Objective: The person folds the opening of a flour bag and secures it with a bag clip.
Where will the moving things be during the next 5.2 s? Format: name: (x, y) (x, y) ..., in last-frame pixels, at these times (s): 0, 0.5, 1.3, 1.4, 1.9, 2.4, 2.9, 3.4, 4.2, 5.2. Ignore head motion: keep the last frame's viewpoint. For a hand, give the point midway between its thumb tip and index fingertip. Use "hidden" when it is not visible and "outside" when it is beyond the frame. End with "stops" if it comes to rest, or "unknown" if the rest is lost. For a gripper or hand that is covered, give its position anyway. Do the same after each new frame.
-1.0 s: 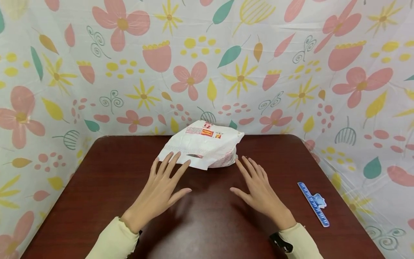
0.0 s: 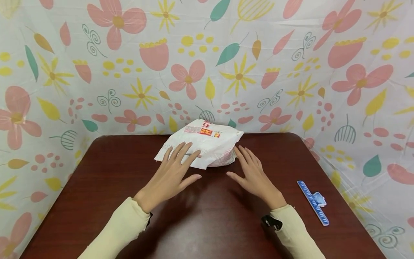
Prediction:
white flour bag with red print: (206, 143) (206, 143) (210, 143) (210, 144) (210, 144) (210, 144) (211, 145) (211, 147) (211, 152) (212, 160)
left hand: (206, 164) (216, 152) (214, 146) (215, 147) unknown
right hand: (238, 160) (237, 155) (235, 151) (234, 150) (231, 150) (232, 151) (233, 152) (233, 155) (234, 160) (235, 168)

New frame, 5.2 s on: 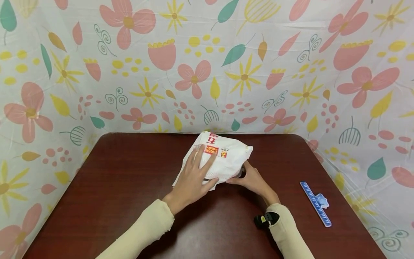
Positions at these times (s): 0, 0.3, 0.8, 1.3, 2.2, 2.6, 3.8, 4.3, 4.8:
white flour bag with red print: (216, 158) (216, 160) (218, 165) (219, 171) (220, 179) (220, 180) (216, 182) stops
left hand: (223, 167) (223, 169) (224, 176) (226, 183) (228, 193) (227, 195) (222, 206) (219, 207) (217, 202)
right hand: (238, 168) (239, 170) (240, 175) (241, 181) (244, 189) (245, 189) (232, 197) (229, 198) (229, 195)

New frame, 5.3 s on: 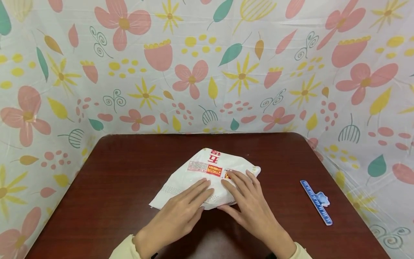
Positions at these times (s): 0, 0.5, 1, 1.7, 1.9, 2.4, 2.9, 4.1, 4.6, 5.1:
white flour bag with red print: (211, 180) (210, 180) (210, 180) (211, 179) (211, 179) (213, 179) (214, 179) (214, 172) (218, 168) (222, 167)
left hand: (214, 199) (218, 203) (215, 197) (215, 187) (214, 184) (222, 187) (214, 178) (172, 159) (184, 144) (188, 141)
right hand: (226, 194) (228, 190) (228, 189) (234, 181) (230, 182) (246, 176) (242, 175) (250, 146) (263, 140) (270, 148)

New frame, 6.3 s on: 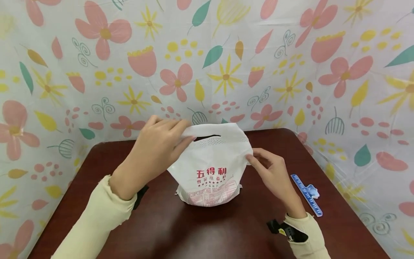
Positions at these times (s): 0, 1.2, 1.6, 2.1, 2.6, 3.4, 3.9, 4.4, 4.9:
white flour bag with red print: (207, 165) (205, 168) (204, 169) (203, 170) (202, 171) (202, 171) (202, 172) stops
left hand: (198, 133) (230, 129) (225, 130) (222, 134) (219, 140) (209, 155) (200, 150) (195, 152) (205, 154)
right hand: (254, 156) (256, 156) (253, 156) (251, 153) (251, 157) (236, 150) (232, 156) (234, 160) (235, 161)

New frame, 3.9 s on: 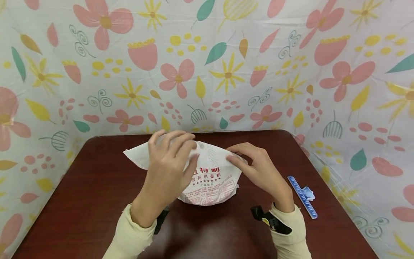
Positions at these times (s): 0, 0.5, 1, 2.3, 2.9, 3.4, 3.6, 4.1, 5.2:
left hand: (203, 150) (197, 151) (207, 153) (207, 155) (204, 156) (205, 159) (207, 159) (205, 159) (200, 165)
right hand: (233, 157) (235, 160) (236, 161) (247, 165) (243, 162) (215, 159) (215, 160) (217, 161) (243, 165)

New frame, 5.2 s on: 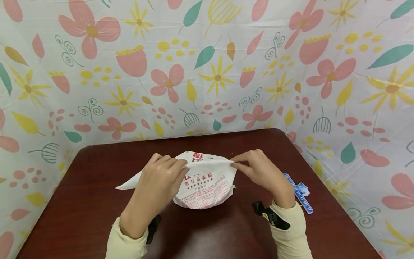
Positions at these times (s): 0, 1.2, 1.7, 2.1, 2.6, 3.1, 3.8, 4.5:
blue bag clip: (299, 193) (299, 193) (299, 193) (299, 193) (290, 190) (292, 191) (286, 192) (267, 180)
left hand: (193, 166) (186, 169) (189, 169) (187, 171) stops
right hand: (236, 165) (261, 174) (272, 177) (287, 175) (299, 180) (303, 187) (301, 181) (284, 171)

